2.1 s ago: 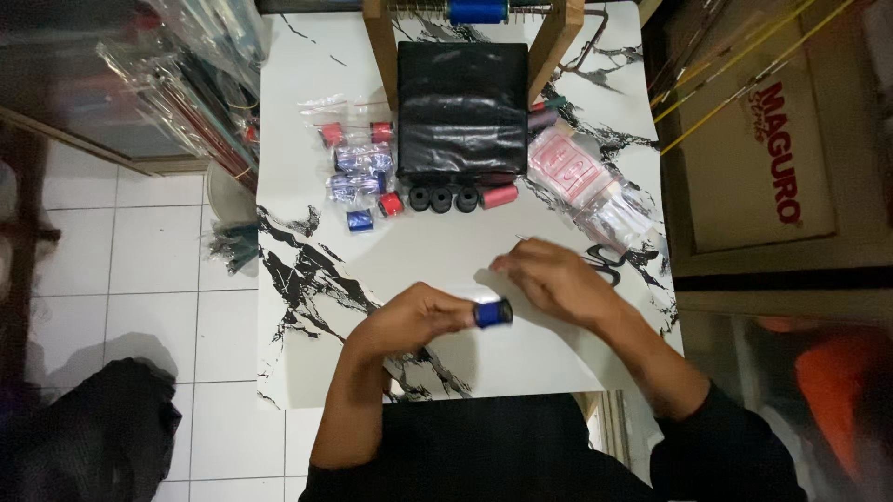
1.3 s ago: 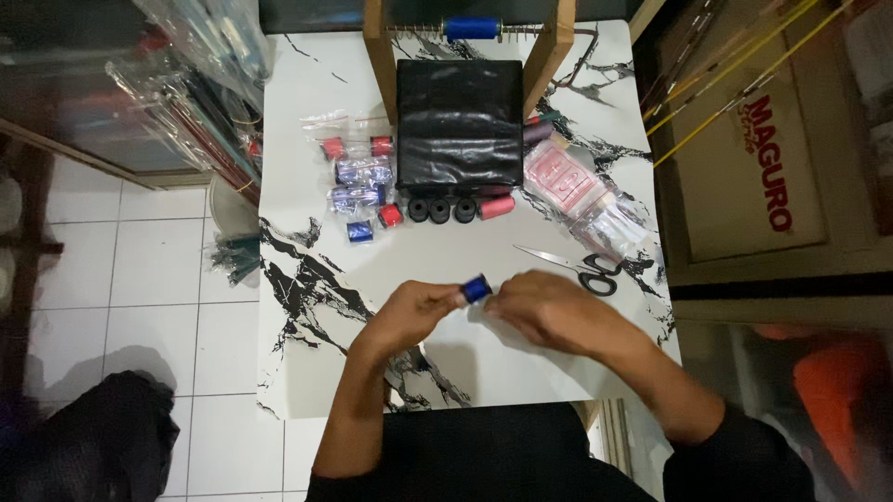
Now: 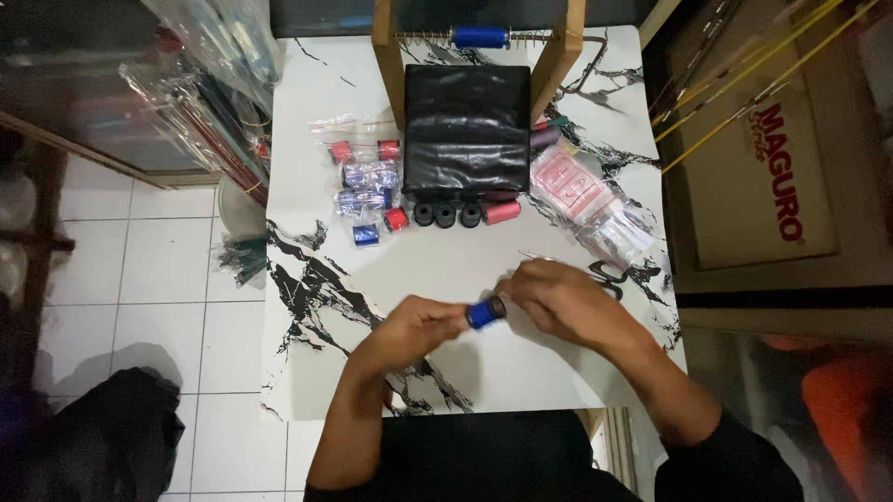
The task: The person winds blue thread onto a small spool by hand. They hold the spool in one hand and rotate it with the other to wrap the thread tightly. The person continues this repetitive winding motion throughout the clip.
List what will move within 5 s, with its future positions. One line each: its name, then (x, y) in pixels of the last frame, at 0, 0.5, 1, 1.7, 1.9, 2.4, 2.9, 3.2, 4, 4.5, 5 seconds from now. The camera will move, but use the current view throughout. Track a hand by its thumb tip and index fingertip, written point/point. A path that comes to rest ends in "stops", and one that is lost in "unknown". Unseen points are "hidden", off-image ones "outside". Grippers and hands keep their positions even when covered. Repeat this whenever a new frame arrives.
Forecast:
small black spool with blue thread: (484, 312) (486, 321) (490, 339) (434, 255) (427, 253) (435, 255) (470, 298) (463, 282) (454, 279) (451, 271) (477, 317)
left hand: (462, 325)/(477, 314) (465, 334)/(479, 318) (466, 344)/(482, 334) (422, 273)/(429, 254) (415, 273)/(420, 253) (422, 276)/(431, 256) (452, 308)/(463, 296) (450, 295)/(460, 280) (440, 296)/(448, 282) (435, 289)/(444, 277) (455, 329)/(468, 320)
right hand: (515, 299)/(512, 304) (505, 291)/(492, 291) (505, 290)/(492, 286) (501, 308)/(492, 307) (514, 294)/(514, 291) (442, 288)/(434, 272) (480, 270)/(466, 267) (477, 291)/(469, 299) (472, 311)/(460, 311) (473, 303)/(462, 307) (487, 293)/(473, 292)

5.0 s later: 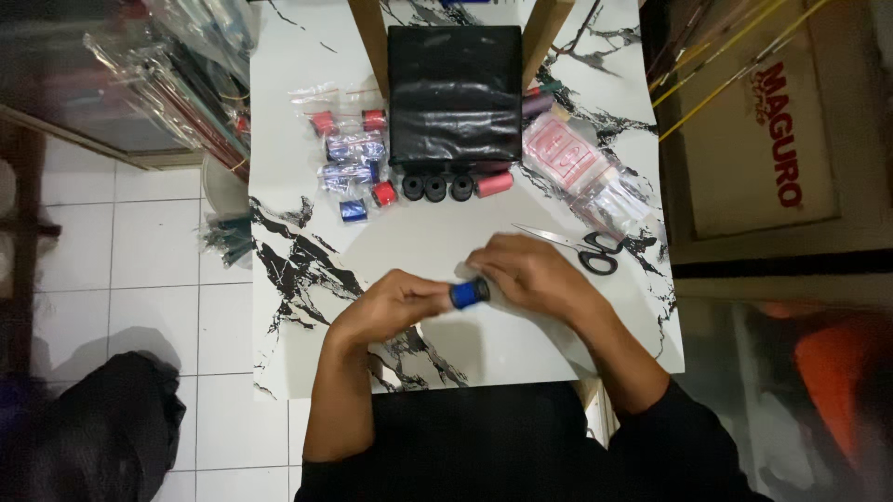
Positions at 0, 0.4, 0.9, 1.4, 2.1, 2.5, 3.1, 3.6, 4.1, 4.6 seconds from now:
small black spool with blue thread: (469, 293) (467, 297) (451, 269) (446, 248) (458, 277) (442, 247) (452, 251) (461, 281) (469, 311) (472, 296)
left hand: (447, 305)/(460, 296) (447, 301)/(455, 296) (433, 281)/(441, 274) (429, 271)/(439, 258) (442, 287)/(453, 277) (428, 267)/(440, 252) (438, 266)/(444, 254) (443, 293)/(457, 280) (449, 324)/(459, 309) (450, 305)/(462, 294)
right hand: (478, 268)/(464, 267) (479, 289)/(463, 289) (473, 308)/(464, 310) (472, 302)/(462, 304) (488, 292)/(490, 308) (473, 293)/(470, 298) (470, 288)/(461, 294) (475, 282)/(460, 284) (481, 265)/(467, 260) (478, 281)/(470, 287)

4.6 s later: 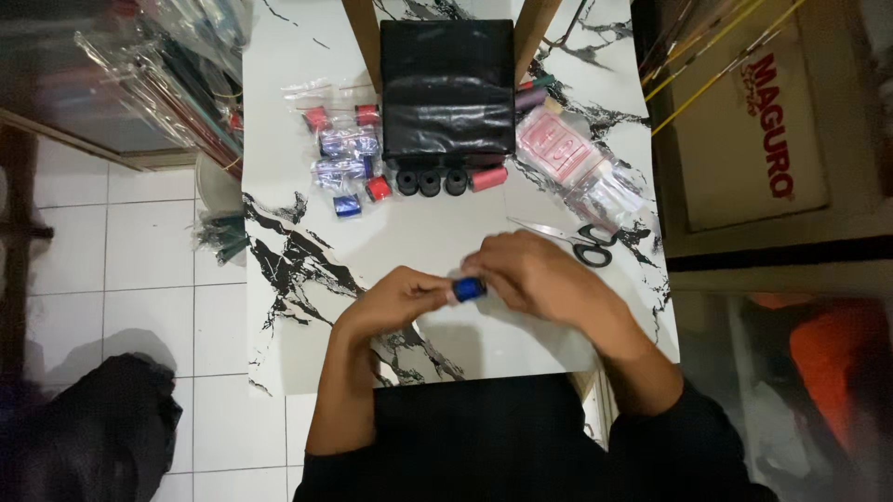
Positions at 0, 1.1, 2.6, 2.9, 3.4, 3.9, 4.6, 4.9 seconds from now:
small black spool with blue thread: (469, 289) (431, 248) (483, 330) (449, 278) (449, 258) (446, 259) (431, 254) (474, 310)
left hand: (447, 297)/(459, 286) (420, 267)/(428, 257) (455, 336)/(469, 330) (426, 297)/(441, 285) (433, 282)/(440, 265) (429, 283)/(442, 268) (418, 272)/(428, 259) (445, 318)/(461, 308)
right hand: (474, 271)/(466, 277) (464, 301)/(452, 305) (494, 243)/(477, 242) (476, 308)/(470, 315) (477, 302)/(479, 307) (475, 285)/(474, 292) (458, 291)/(457, 294) (480, 243)/(467, 245)

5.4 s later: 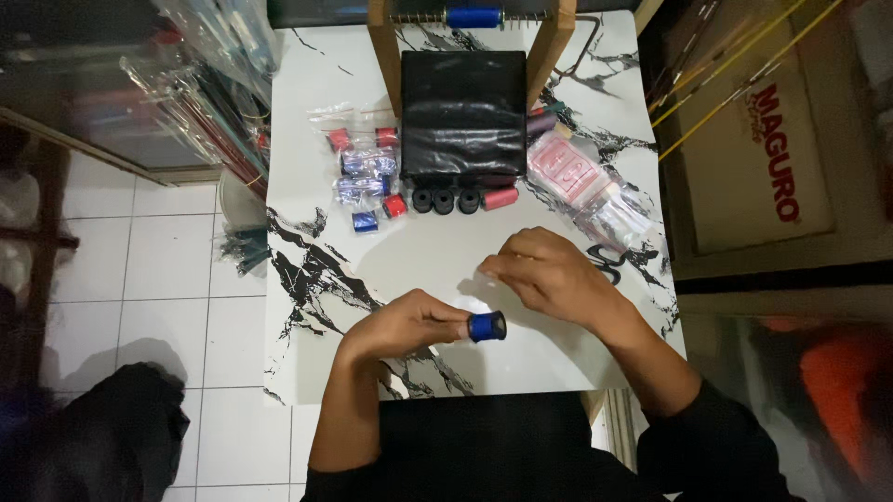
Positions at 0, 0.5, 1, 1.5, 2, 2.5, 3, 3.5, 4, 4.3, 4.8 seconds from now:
small black spool with blue thread: (486, 326) (476, 307) (462, 295) (447, 253) (469, 258) (494, 310) (499, 325) (488, 315) (475, 278) (477, 280) (484, 287)
left hand: (461, 335)/(476, 324) (455, 316)/(466, 311) (446, 301)/(457, 294) (435, 267)/(442, 249) (453, 276)/(463, 265) (470, 320)/(485, 310) (475, 330)/(488, 319) (464, 323)/(477, 313) (457, 291)/(466, 284) (456, 298)/(468, 284) (466, 299)/(477, 286)
right hand: (497, 268)/(482, 269) (497, 279)/(476, 280) (471, 295)/(465, 294) (468, 296)/(462, 294) (487, 289)/(476, 288) (509, 273)/(497, 270) (512, 266)/(490, 261) (506, 277)/(488, 277) (497, 295)/(481, 296) (494, 297)/(485, 299) (500, 280)/(485, 278)

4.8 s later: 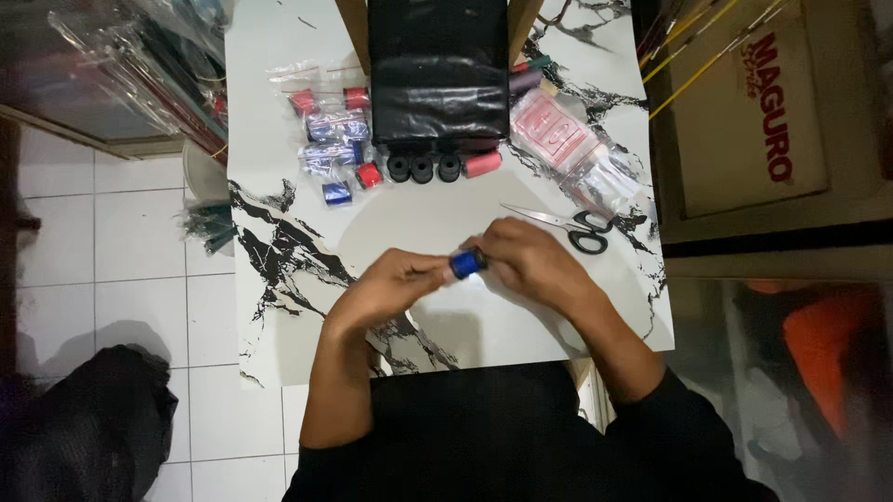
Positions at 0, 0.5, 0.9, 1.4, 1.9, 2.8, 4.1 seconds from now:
small black spool with blue thread: (466, 262) (470, 257) (457, 246) (470, 266) (477, 292) (443, 253) (439, 237)
left hand: (448, 275)/(459, 261) (453, 266)/(461, 257) (445, 257)/(454, 245) (451, 279)/(462, 266) (456, 301)/(467, 290) (420, 276)/(434, 260) (419, 257)/(435, 242)
right hand: (482, 255)/(467, 252) (491, 242)/(472, 236) (482, 273)/(468, 270) (482, 239)/(473, 236) (492, 256)/(479, 255) (462, 298)/(455, 298) (475, 302)/(470, 305)

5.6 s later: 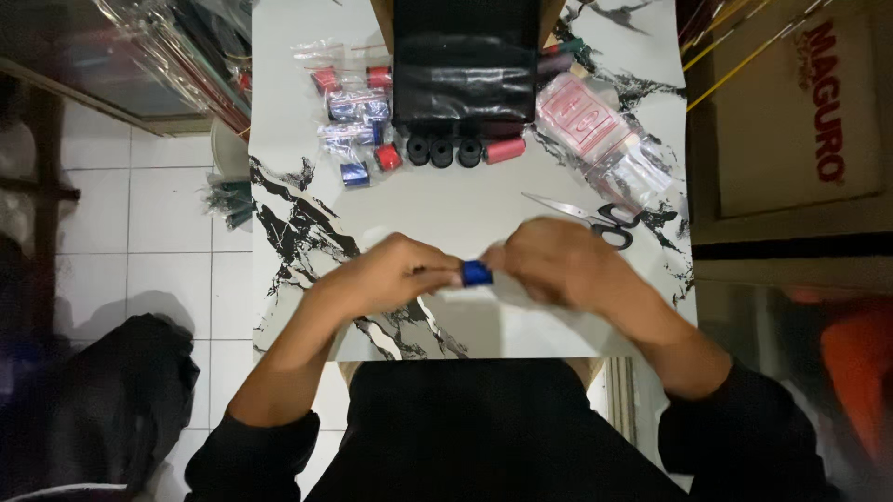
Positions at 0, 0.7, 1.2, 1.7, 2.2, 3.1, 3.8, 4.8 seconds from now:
small black spool with blue thread: (476, 273) (480, 291) (481, 303) (475, 286) (465, 241) (464, 247) (440, 215) (488, 278)
left hand: (449, 277)/(467, 270) (452, 295)/(473, 286) (452, 305)/(471, 299) (449, 285)/(465, 281) (445, 255)/(457, 241) (440, 263)/(455, 252) (426, 236)/(436, 221) (462, 283)/(482, 271)
right hand: (495, 262)/(486, 263) (500, 234)/(484, 234) (504, 238)/(491, 238) (511, 247)/(488, 241) (486, 277)/(488, 281) (486, 285)/(486, 295) (479, 273)/(475, 279) (511, 226)/(493, 229)

